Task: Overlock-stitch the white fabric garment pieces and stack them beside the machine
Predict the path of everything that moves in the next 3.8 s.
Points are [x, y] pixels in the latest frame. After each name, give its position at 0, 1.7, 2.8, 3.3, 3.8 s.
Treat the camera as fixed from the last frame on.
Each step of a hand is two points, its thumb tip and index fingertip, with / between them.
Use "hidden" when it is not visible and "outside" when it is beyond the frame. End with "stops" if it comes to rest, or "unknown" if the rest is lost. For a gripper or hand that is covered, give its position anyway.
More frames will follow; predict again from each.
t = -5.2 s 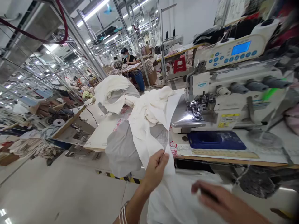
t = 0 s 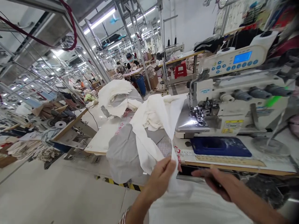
dark thread snips: [205, 174] [208, 162] hidden hidden [181, 155]
white fabric piece: [152, 154] [187, 195] hidden hidden hidden
white fabric piece: hidden hidden [141, 145] [162, 184] [166, 185]
left hand: [175, 156]/[178, 169] [159, 195]/[159, 192] [113, 98]/[116, 99] [162, 151]/[162, 149] [170, 149]/[167, 154]
right hand: [200, 174]/[192, 182] [187, 153]/[186, 150] unknown

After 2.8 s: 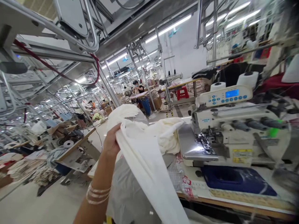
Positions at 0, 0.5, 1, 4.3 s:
dark thread snips: hidden hidden [193, 187] [172, 212]
white fabric piece: [149, 171] outside outside hidden
left hand: [126, 123]/[128, 124] [171, 179]/[172, 178] [180, 178]/[177, 184] [155, 182]/[155, 195]

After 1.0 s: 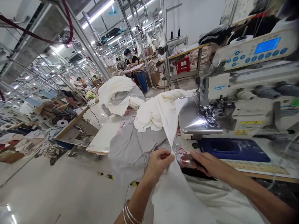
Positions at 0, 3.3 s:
dark thread snips: [191, 160] [168, 183]
left hand: [177, 153]/[173, 158] [151, 157]/[150, 168]
right hand: [187, 155]/[193, 170] [161, 169]/[160, 180]

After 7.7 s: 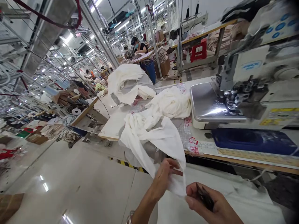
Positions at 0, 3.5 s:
left hand: [169, 159]/[178, 169] [158, 161]/[160, 170]

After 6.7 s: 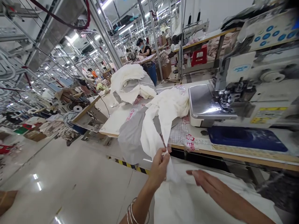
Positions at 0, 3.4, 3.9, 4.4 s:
dark thread snips: hidden [218, 195] [191, 161] [185, 159]
white fabric piece: hidden [191, 179] [182, 185] [176, 187]
left hand: [170, 152]/[170, 154] [180, 144]/[182, 149] [182, 161]/[183, 167] [180, 166]/[180, 176]
right hand: [191, 173]/[189, 181] [196, 184]/[200, 192] [187, 153]/[196, 168] [175, 153]/[186, 163]

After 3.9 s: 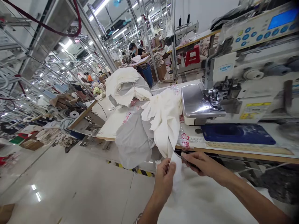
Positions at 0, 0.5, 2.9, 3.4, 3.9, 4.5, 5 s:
dark thread snips: [185, 159] [179, 158] hidden hidden hidden [185, 149] hidden
white fabric piece: [177, 184] [171, 186] hidden outside outside [187, 186] [187, 186]
white fabric piece: [167, 131] [167, 131] [167, 131] [167, 131] [167, 131] [171, 122] [180, 158]
left hand: [176, 160]/[178, 165] [175, 165]/[176, 175] unknown
right hand: [181, 152]/[191, 166] [169, 152]/[181, 161] unknown

